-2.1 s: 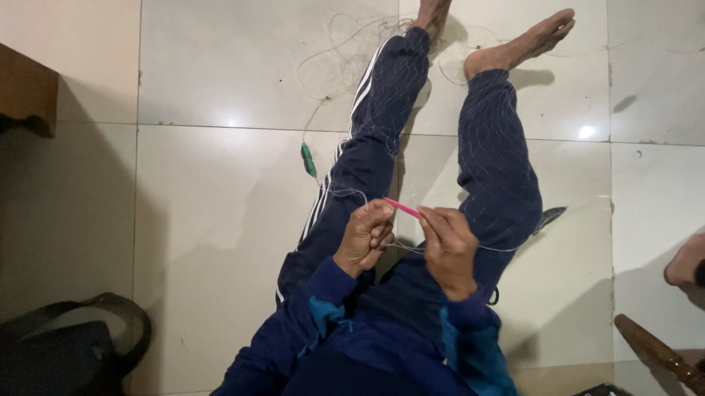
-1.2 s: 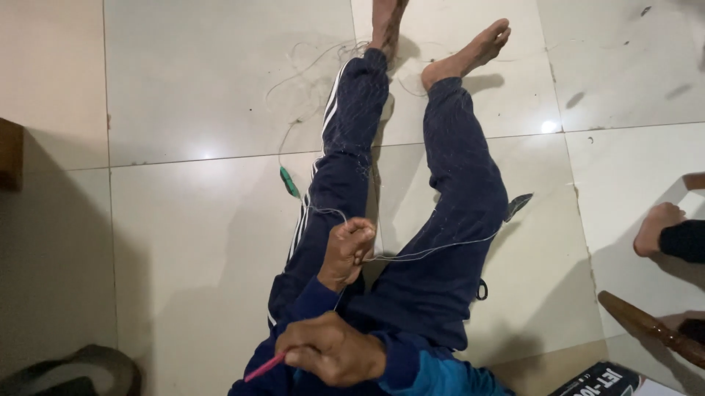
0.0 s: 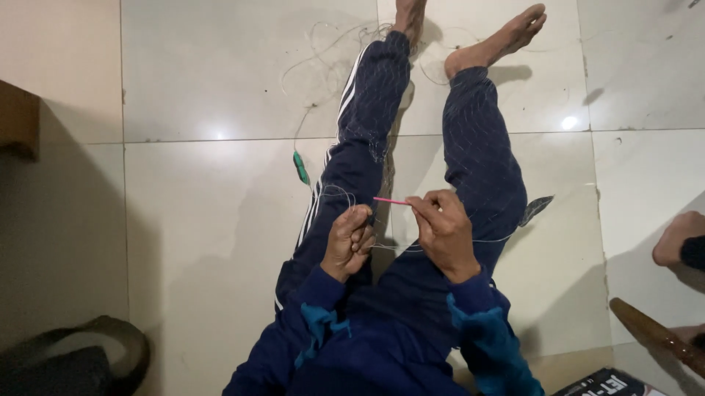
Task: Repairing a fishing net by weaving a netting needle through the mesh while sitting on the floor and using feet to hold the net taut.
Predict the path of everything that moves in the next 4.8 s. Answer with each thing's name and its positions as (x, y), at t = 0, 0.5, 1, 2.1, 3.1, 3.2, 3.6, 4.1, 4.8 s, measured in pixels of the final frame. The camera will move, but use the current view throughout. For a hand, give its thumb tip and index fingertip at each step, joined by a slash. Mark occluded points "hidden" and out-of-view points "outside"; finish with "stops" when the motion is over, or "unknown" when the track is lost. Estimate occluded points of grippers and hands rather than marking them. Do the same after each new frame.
pink netting needle: (401, 202) (404, 204) (386, 210) (404, 198) (262, 319) (265, 311) (394, 214) (395, 201) (399, 203)
left hand: (362, 210)/(368, 211) (364, 215)/(369, 214) (382, 219)/(379, 223) (379, 217)/(383, 219) (345, 225)/(358, 212) (343, 226)/(358, 211) (343, 222)/(357, 207) (345, 214)/(362, 201) (379, 223)/(379, 222)
right hand: (416, 205)/(405, 200) (415, 208)/(408, 203) (396, 205)/(389, 192) (399, 212)/(392, 207) (282, 312)/(276, 310) (286, 302)/(279, 300) (394, 231)/(393, 216) (382, 213)/(380, 215) (383, 210)/(381, 212)

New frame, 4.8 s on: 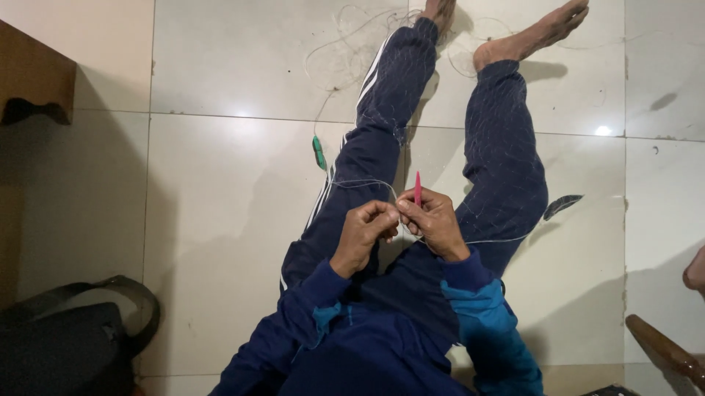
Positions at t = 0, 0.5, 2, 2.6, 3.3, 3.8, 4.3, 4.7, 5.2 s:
pink netting needle: (418, 196) (432, 189) (415, 200) (428, 187) (412, 227) (387, 199) (407, 122) (424, 89) (409, 90)
left hand: (395, 215)/(396, 214) (373, 199)/(379, 204) (380, 210)/(384, 215) (364, 202)/(365, 207) (375, 203)/(380, 204) (384, 215)/(389, 219) (369, 208)/(370, 210) stops
right hand: (400, 202)/(399, 204) (413, 199)/(412, 201) (396, 203)/(396, 203) (415, 195)/(406, 185) (421, 233)/(416, 226) (392, 212)/(388, 202) (406, 117)/(401, 120) (423, 83)/(419, 83) (408, 85)/(404, 85)

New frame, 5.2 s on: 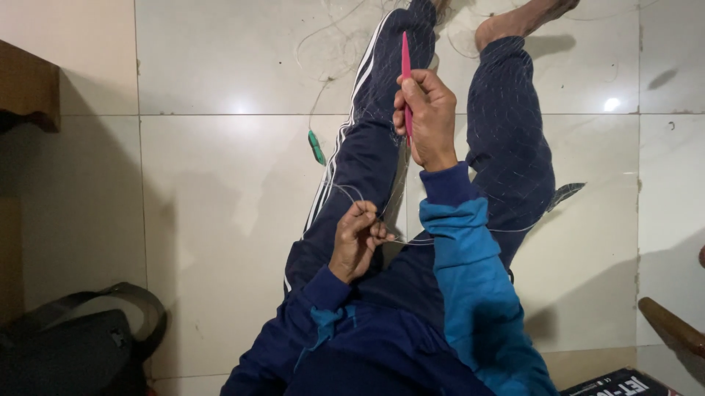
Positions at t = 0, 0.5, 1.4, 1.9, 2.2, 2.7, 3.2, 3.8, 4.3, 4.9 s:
pink netting needle: (407, 86) (397, 77) (268, 140) (264, 152) (373, 132) (412, 209) (378, 202) (401, 198) (282, 337) (467, 114)
left hand: (371, 213)/(374, 208) (381, 212)/(385, 210) (384, 209)/(384, 208) (377, 223)/(380, 213) (378, 211)/(381, 209) (383, 213)/(387, 210) (395, 213)/(392, 216) (401, 217)/(402, 216) (391, 217)/(394, 215) (382, 216)/(384, 209)
right hand: (406, 81)/(402, 81) (395, 80)/(391, 77) (281, 143)/(272, 139) (277, 159)/(269, 155) (387, 147)/(368, 142) (422, 210)/(417, 208) (399, 208)/(388, 173) (395, 201)/(393, 197) (306, 322)/(290, 322) (446, 137)/(438, 148)

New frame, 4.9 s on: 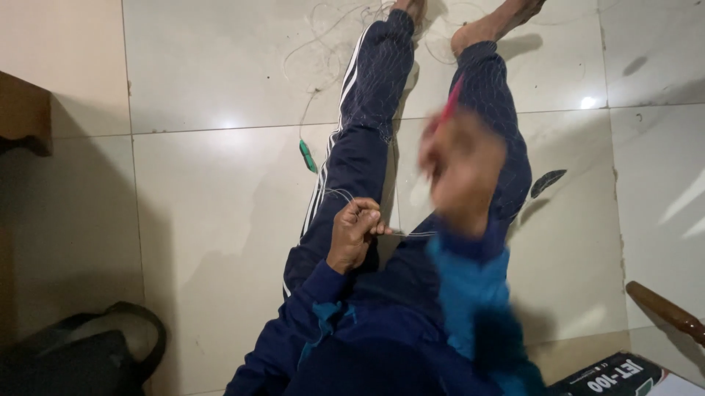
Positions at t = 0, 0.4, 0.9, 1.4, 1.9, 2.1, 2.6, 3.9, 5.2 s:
pink netting needle: (449, 106) (453, 83) (363, 115) (332, 252) (404, 222) (394, 224) (351, 255) (461, 83) (432, 163)
left hand: (376, 213)/(377, 207) (373, 212)/(372, 204) (365, 211)/(376, 212) (368, 211)/(372, 214) (367, 209)/(371, 214) (371, 212)/(375, 214) (385, 218)/(390, 221) (373, 210)/(378, 215) (372, 212)/(374, 215)
right hand: (432, 128)/(425, 140) (456, 75)/(445, 70) (368, 132)/(355, 121) (365, 246)/(352, 247) (413, 226)/(408, 222) (405, 223)/(399, 218) (360, 236)/(354, 245) (465, 77)/(464, 79) (436, 160)/(438, 161)

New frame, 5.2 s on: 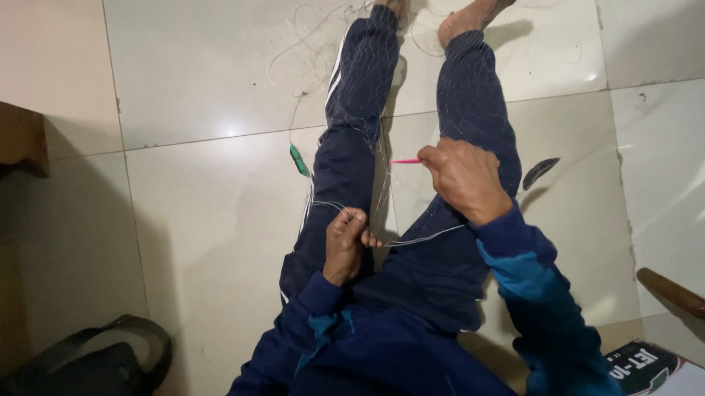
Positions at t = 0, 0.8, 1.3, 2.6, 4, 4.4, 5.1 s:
pink netting needle: (419, 162) (387, 166) (405, 165) (272, 267) (265, 263) (266, 260) (395, 195)
left hand: (362, 215)/(365, 218) (382, 224)/(375, 190) (375, 224)/(374, 192) (356, 215)/(363, 206) (356, 204)/(356, 203) (355, 205)/(356, 203) (364, 204)/(367, 202)
right hand: (422, 159)/(425, 160) (378, 169)/(380, 170) (389, 173)/(392, 174) (281, 260)/(276, 263) (263, 258)/(262, 263) (283, 252)/(276, 252) (404, 194)/(393, 192)

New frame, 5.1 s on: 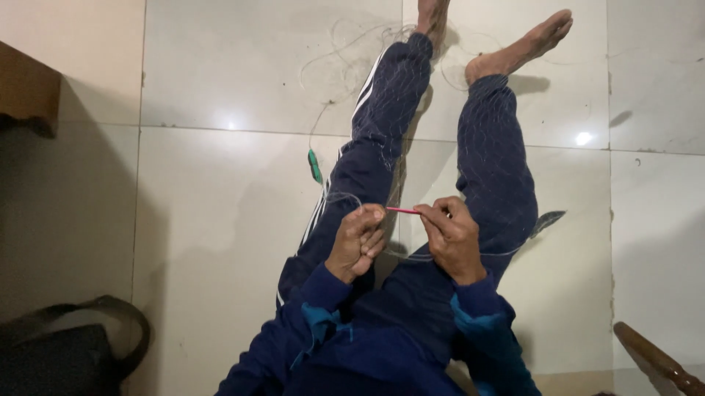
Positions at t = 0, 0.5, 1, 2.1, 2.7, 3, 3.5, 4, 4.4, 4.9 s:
pink netting needle: (412, 211) (370, 204) (302, 314) (371, 214) (423, 186) (390, 202) (360, 234) (324, 288) (309, 300) (359, 298)
left hand: (379, 216)/(382, 214) (383, 218)/(377, 225) (374, 219)/(375, 218) (359, 211)/(367, 209) (362, 210)/(372, 216) (362, 211)/(374, 216) (368, 211)/(375, 217) (360, 207)/(377, 214) (361, 210)/(378, 214) (355, 209)/(376, 212)
right hand: (421, 211)/(411, 207) (375, 205)/(376, 196) (322, 301)/(307, 307) (378, 211)/(366, 211) (423, 188)/(408, 187) (393, 202)/(381, 198) (356, 242)/(354, 231) (325, 288)/(317, 286) (308, 294)/(306, 298) (372, 294)/(359, 292)

